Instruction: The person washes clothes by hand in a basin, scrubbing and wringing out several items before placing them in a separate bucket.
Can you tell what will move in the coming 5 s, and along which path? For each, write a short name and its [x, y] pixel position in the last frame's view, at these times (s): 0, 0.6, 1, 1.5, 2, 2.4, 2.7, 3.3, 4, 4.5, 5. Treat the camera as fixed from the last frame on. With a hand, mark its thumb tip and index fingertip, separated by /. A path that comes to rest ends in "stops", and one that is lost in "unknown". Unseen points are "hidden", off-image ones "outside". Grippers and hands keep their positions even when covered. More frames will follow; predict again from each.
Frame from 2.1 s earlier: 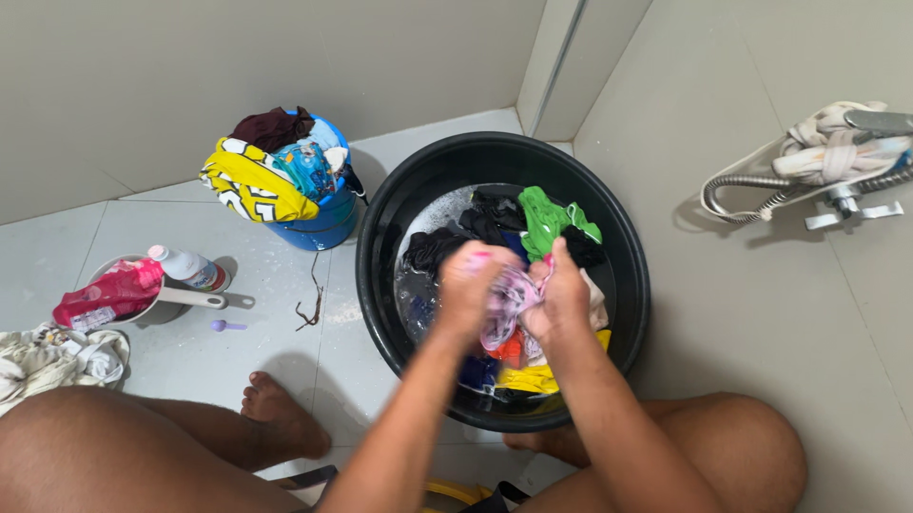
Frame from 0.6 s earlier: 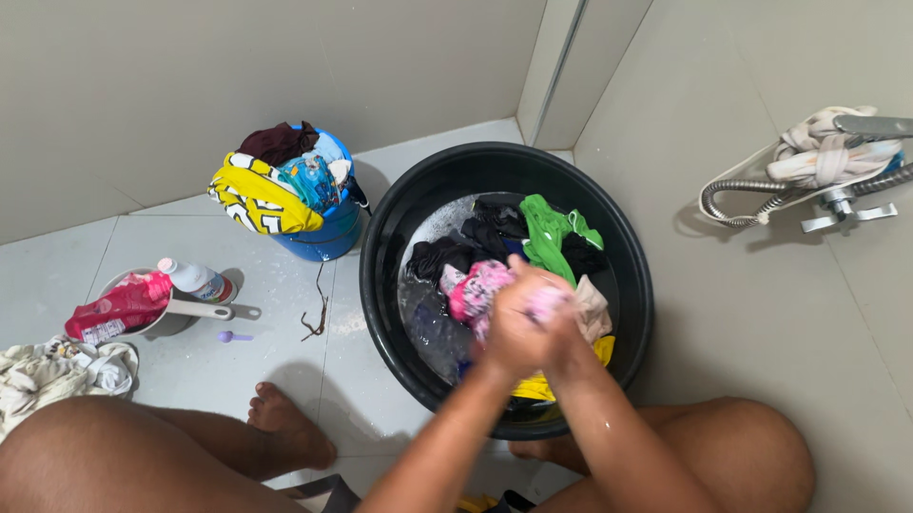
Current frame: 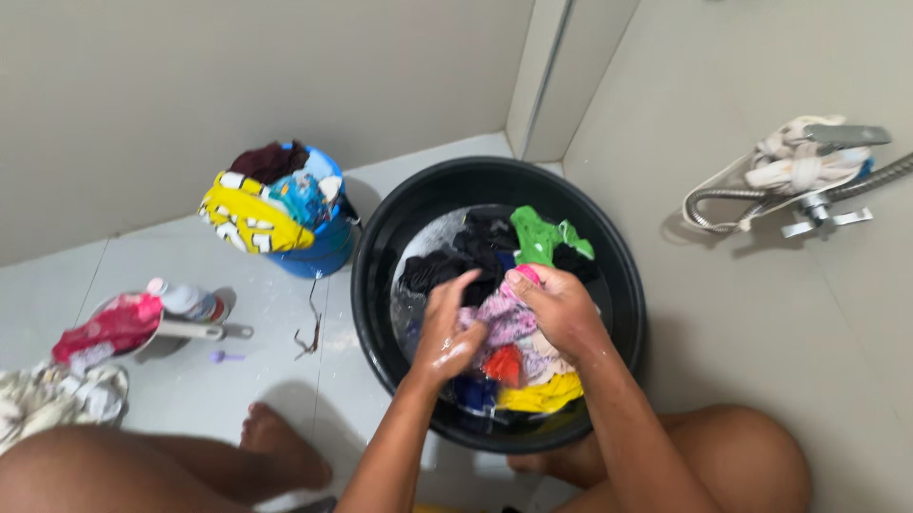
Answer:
pink patterned underwear: [505, 311] [487, 301] [490, 326] [513, 287] [492, 326] [503, 291] [520, 293] [491, 330] [511, 292] [505, 328] [515, 294]
left hand: [478, 322]/[473, 273] [537, 293]/[541, 283] [484, 252]/[476, 279] [469, 276]/[477, 287] [495, 245]/[488, 268] [490, 252]/[483, 296] [483, 254]/[484, 276] [487, 233]/[472, 256] [454, 288]/[468, 279] [485, 268]/[475, 274] [476, 284]/[471, 281]
right hand: [517, 274]/[505, 277] [561, 273]/[553, 271] [487, 283]/[475, 281] [584, 236]/[560, 245] [513, 267]/[500, 271] [523, 265]/[511, 267] [581, 233]/[564, 248] [488, 283]/[475, 293] [563, 245]/[529, 254] [514, 262]/[509, 273] [572, 243]/[564, 254]

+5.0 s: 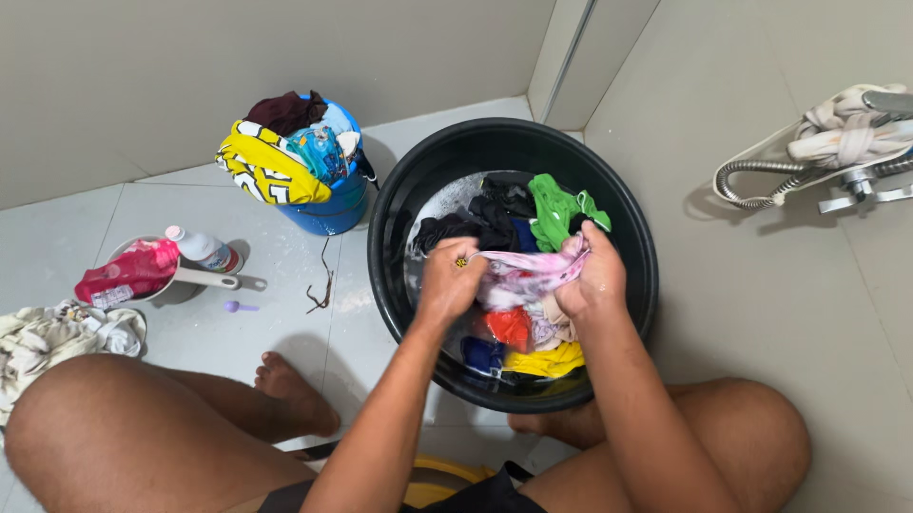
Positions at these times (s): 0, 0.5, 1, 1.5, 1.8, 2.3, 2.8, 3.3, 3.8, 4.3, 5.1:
pink patterned underwear: [525, 272] [498, 303] [516, 266] [517, 274] [513, 271] [493, 253] [493, 284] [516, 273] [477, 217] [505, 260] [480, 295]
left hand: [487, 261]/[482, 258] [492, 231]/[487, 252] [509, 256]/[499, 276] [496, 270]/[499, 232] [494, 287]/[495, 289] [521, 237]/[513, 262] [506, 215]/[479, 244] [495, 270]/[492, 263] [502, 195]/[491, 226] [493, 207]/[479, 228] [471, 238]/[464, 245]
right hand: [584, 223]/[576, 235] [517, 239]/[510, 233] [520, 230]/[519, 235] [519, 258]/[518, 236] [539, 245]/[539, 226] [526, 244]/[509, 252] [494, 264]/[490, 264] [570, 226]/[550, 232] [507, 212]/[484, 220] [531, 230]/[520, 226] [495, 267]/[493, 275]

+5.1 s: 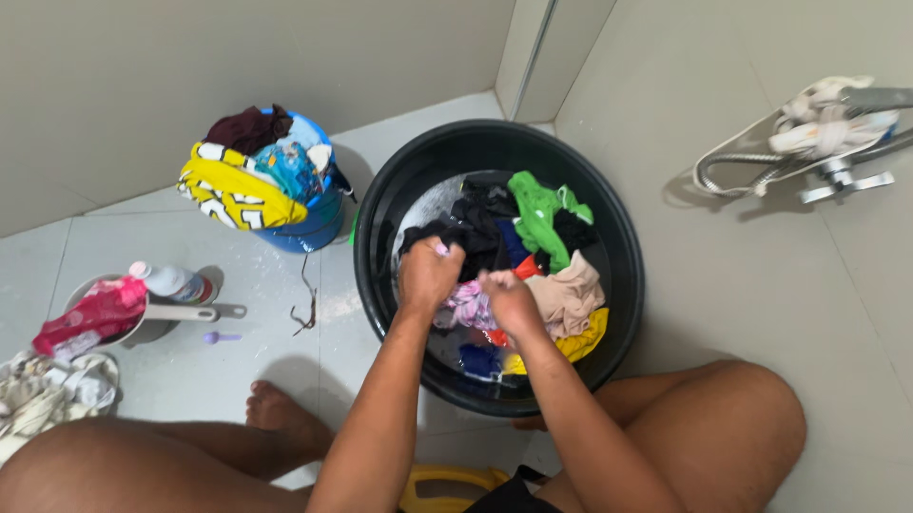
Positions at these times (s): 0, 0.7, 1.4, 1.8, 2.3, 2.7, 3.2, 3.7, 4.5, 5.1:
pink patterned underwear: [469, 302] [451, 286] [351, 445] [413, 386] [414, 381] [384, 416] [419, 374] [385, 340] [330, 285] [305, 264]
left hand: [457, 246]/[450, 253] [470, 304]/[460, 298] [473, 319]/[463, 261] [499, 268]/[506, 259] [493, 265]/[479, 252] [466, 255]/[485, 262] [463, 232]/[486, 250] [519, 239]/[505, 260] [413, 209]/[423, 235] [400, 248]/[397, 237]
right hand: [483, 272]/[481, 279] [459, 333]/[478, 309] [491, 286]/[479, 270] [537, 245]/[496, 254] [539, 238]/[523, 239] [527, 242]/[510, 239] [543, 241]/[523, 239] [513, 228]/[491, 237] [461, 225]/[443, 236] [437, 240]/[430, 234]

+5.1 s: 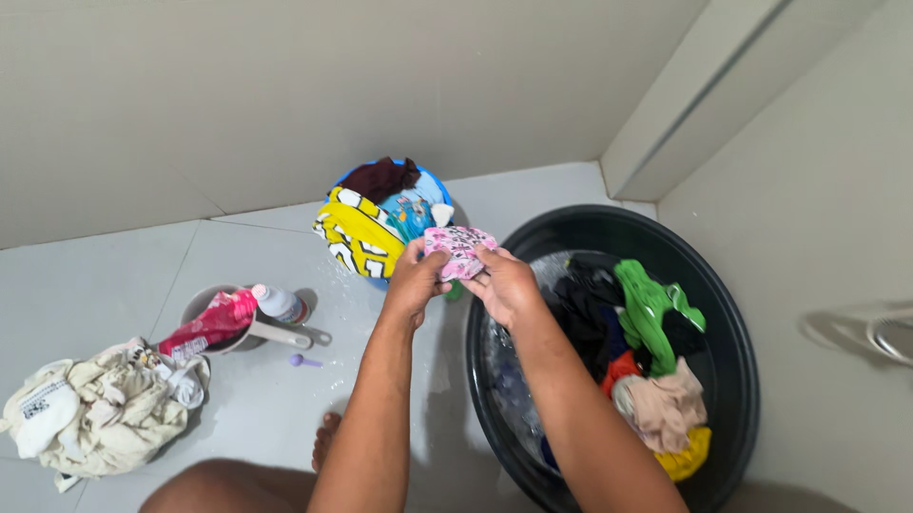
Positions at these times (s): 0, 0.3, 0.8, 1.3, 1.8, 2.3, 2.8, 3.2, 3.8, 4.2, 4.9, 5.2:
pink patterned underwear: [458, 251] [470, 260] [489, 260] [416, 183] stops
pale lilac underwear: hidden hidden hidden hidden hidden hidden [567, 352] [567, 352] [558, 349] [561, 352] [561, 292] [552, 309]
left hand: [446, 251]/[443, 240] [449, 257]/[426, 233] [462, 284]/[441, 252] [464, 294]/[451, 268] [487, 290]/[475, 270] [512, 338]/[506, 322] [522, 345]/[515, 332] [522, 346]/[514, 333] [525, 355]/[517, 343] [522, 354]/[514, 343] [526, 301]/[516, 304] [508, 290]/[509, 300]
right hand: [481, 247]/[473, 241] [477, 250]/[479, 242] [466, 284]/[475, 256] [477, 293]/[475, 265] [493, 288]/[491, 268] [551, 343]/[563, 325] [579, 343]/[593, 331] [601, 317]/[617, 319] [561, 344]/[564, 331] [563, 328]/[563, 330] [597, 257]/[589, 265] [581, 267]/[578, 273]

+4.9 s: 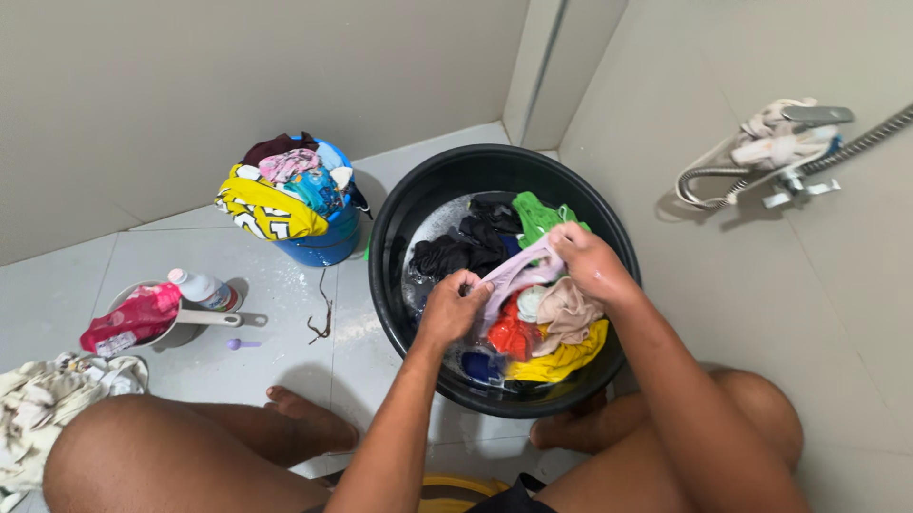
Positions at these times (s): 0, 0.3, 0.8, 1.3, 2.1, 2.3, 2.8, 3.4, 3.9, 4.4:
pale lilac underwear: [516, 271] [510, 287] [507, 290] [511, 283] [472, 280] [472, 295] [470, 313] [437, 296] [443, 300] [475, 287]
left hand: [489, 286]/[482, 290] [470, 276]/[474, 286] [488, 307]/[479, 289] [457, 286]/[463, 289] [479, 290]/[483, 274] [464, 301]/[484, 277] [467, 284]/[470, 298] [441, 310]/[437, 303] [464, 296]/[463, 303] [453, 267]/[458, 273]
right hand: [550, 237]/[544, 246] [537, 248]/[536, 254] [513, 279]/[498, 265] [562, 255]/[560, 246] [484, 296]/[476, 283] [489, 293]/[491, 284] [489, 289]/[484, 276] [492, 314]/[493, 314] [474, 340]/[476, 319] [515, 261]/[496, 266]

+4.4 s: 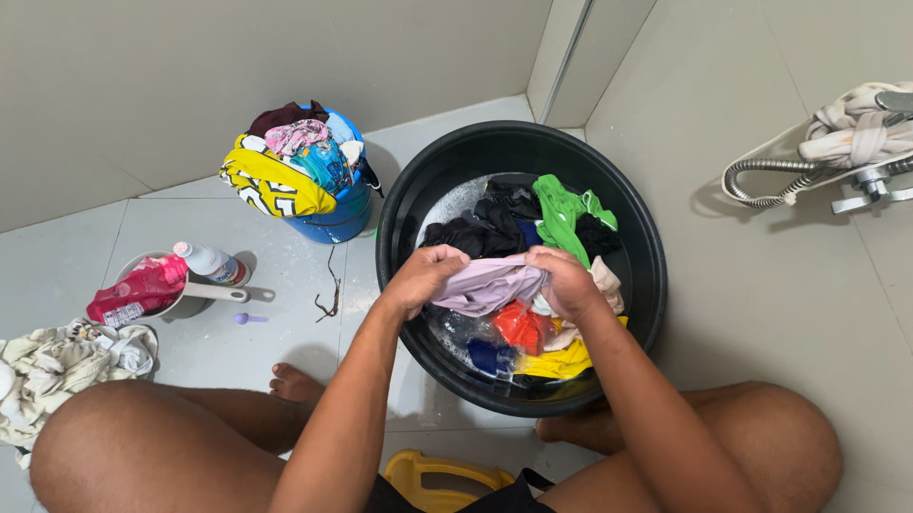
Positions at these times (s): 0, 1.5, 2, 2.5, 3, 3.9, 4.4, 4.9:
pale lilac underwear: [488, 282] [520, 274] [504, 296] [498, 281] [508, 279] [474, 294] [486, 296] [494, 288]
left hand: [465, 258]/[470, 264] [477, 293]/[480, 296] [503, 237]/[500, 266] [456, 229]/[451, 227] [476, 255]/[485, 271] [518, 255]/[518, 280] [464, 314]/[457, 303] [483, 297]/[481, 293]
right hand: [533, 255]/[511, 259] [565, 226]/[542, 226] [507, 268]/[487, 270] [521, 257]/[501, 267] [544, 237]/[522, 236] [517, 264]/[504, 273] [482, 309]/[491, 305] [508, 265]/[499, 263]

